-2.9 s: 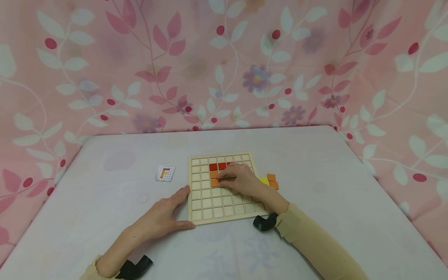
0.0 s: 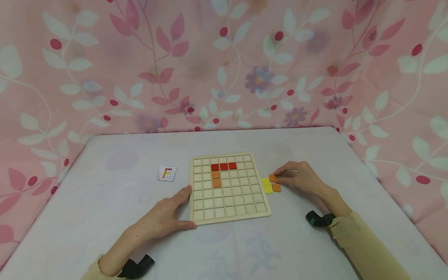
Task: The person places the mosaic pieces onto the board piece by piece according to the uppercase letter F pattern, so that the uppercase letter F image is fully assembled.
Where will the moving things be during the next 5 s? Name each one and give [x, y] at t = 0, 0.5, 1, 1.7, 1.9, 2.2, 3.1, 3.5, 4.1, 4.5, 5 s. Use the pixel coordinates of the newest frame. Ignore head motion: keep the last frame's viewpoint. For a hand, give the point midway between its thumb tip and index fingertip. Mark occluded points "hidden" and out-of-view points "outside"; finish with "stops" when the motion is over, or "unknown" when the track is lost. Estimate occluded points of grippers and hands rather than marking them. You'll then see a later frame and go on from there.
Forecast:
orange square tile: [273, 178] [273, 176] [252, 177] [221, 185] [220, 187] [218, 192] stops
right hand: [275, 180] [275, 177] [253, 178] [222, 187] [221, 189] [218, 193] [218, 193] [217, 193] [217, 193] [218, 192] [249, 180]

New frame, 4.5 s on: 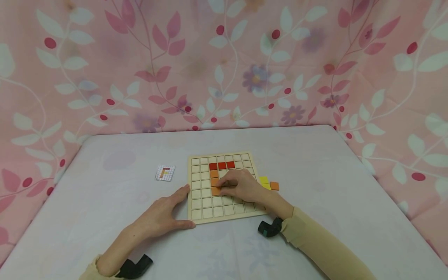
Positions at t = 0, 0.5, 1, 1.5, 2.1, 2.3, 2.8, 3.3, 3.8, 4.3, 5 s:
orange square tile: [274, 186] [274, 186] [274, 186] [275, 186] [274, 185] [274, 185] [270, 180] [242, 185] [222, 193] [218, 199] [217, 199]
right hand: [216, 191] [247, 179] [274, 178] [276, 186] [276, 186] [276, 186] [272, 181] [244, 186] [223, 194] [218, 198] [218, 200]

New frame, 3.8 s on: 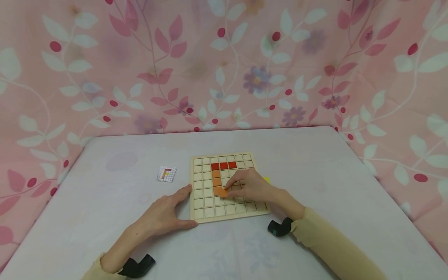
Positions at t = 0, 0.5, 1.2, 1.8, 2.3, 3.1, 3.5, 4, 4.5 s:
right hand: [224, 195] [220, 199] [219, 201] [219, 201] [246, 180] [269, 179] stops

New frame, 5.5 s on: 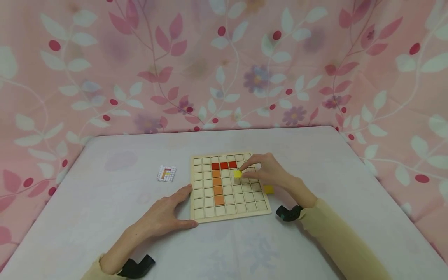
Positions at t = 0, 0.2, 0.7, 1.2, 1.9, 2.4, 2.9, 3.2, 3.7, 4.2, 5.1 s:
yellow square tile: [238, 174] [230, 173] [226, 179] stops
right hand: [240, 175] [232, 175] [227, 180] [227, 182] [227, 181] [237, 172] [265, 174] [270, 179] [268, 186] stops

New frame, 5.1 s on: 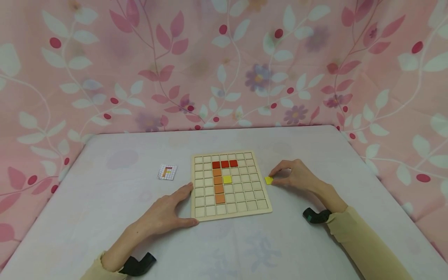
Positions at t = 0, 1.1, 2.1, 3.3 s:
yellow square tile: [269, 180] [241, 169] [236, 176] hidden
right hand: [270, 182] [243, 169] [236, 176] unknown

